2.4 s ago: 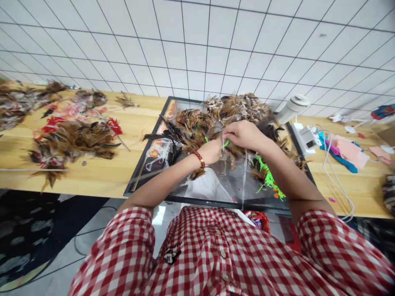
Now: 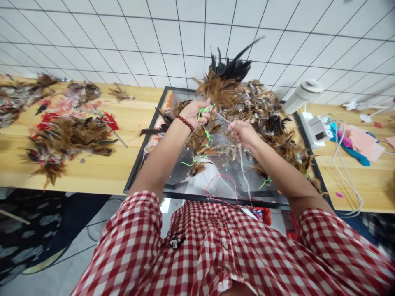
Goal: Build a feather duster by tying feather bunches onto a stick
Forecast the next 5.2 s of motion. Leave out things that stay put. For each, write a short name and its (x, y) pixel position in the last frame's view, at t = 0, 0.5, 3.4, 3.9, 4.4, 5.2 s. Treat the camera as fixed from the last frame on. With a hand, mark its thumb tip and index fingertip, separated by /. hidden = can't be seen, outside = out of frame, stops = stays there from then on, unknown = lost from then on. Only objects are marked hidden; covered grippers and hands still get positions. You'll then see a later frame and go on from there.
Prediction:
feather duster on a stick: (216, 92) (215, 98) (233, 90) (215, 81) (213, 92) (186, 122)
white and pink binding string: (239, 150) (237, 164) (248, 143) (235, 140) (243, 153) (201, 152)
left hand: (211, 99)/(213, 103) (210, 105)/(211, 109) (227, 95)/(230, 100) (209, 93)/(213, 96) (209, 101)/(206, 104) (183, 137)/(185, 138)
right hand: (229, 123)/(231, 128) (197, 153)/(193, 153) unknown

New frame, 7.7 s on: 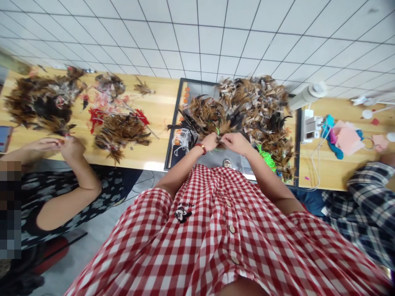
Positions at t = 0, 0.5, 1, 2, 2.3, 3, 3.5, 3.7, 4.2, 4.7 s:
feather duster on a stick: hidden hidden (241, 148) (202, 124) (200, 125) (211, 126) (213, 124) (216, 125) (227, 152) (235, 139)
white and pink binding string: (223, 150) hidden hidden (214, 156) (216, 156) (221, 156) hidden hidden hidden hidden

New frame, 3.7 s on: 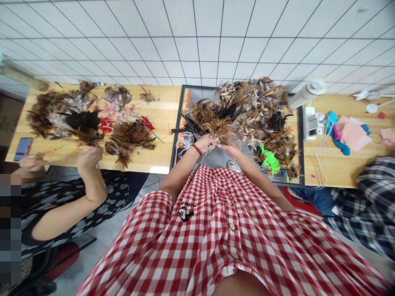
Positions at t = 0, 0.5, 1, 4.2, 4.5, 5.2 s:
feather duster on a stick: (217, 127) (230, 152) (236, 139) (230, 121) (232, 120) (235, 118)
left hand: (222, 142)/(216, 139) (217, 153)/(222, 150) (226, 153)/(225, 148) (232, 139)/(223, 134) unknown
right hand: (217, 144)/(218, 140) (225, 145)/(224, 147) unknown

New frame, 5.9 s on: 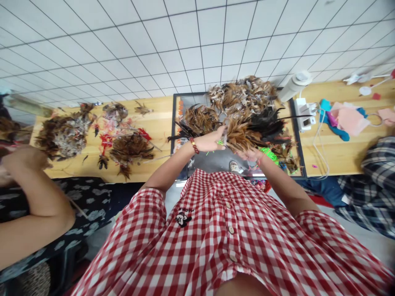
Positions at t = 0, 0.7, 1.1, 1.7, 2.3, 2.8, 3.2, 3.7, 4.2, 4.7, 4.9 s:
feather duster on a stick: (236, 134) (208, 119) (194, 125) (193, 121) (206, 120) (208, 120) (205, 119) (225, 145) (225, 124) (210, 122) (196, 115)
white and pink binding string: (246, 160) (232, 151) (214, 156) (214, 151) (217, 149) (219, 147) (221, 145) (220, 140) (225, 144) (229, 148) (227, 151)
left hand: (227, 150)/(227, 138) (215, 131)/(211, 133) (197, 133)/(197, 137) (197, 126)/(199, 133) (207, 123)/(206, 133) (213, 131)/(206, 129) (211, 133)/(203, 128) (216, 150)/(216, 143) (224, 142)/(216, 134) (209, 128)/(209, 132) (195, 123)/(198, 127)
right hand: (233, 149)/(235, 154) (244, 160)/(244, 164) (222, 152)/(221, 155) unknown

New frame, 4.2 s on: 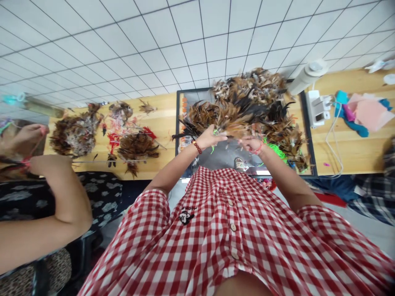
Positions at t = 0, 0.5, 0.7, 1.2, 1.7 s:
feather duster on a stick: (231, 122) (215, 119) (200, 113) (201, 120) (191, 115)
white and pink binding string: (231, 142) (235, 146) (233, 149) (225, 153) (219, 148)
left hand: (230, 141)/(222, 132) (215, 126)/(214, 130) (200, 120)/(203, 124) (201, 129)/(202, 131) (194, 123)/(196, 127)

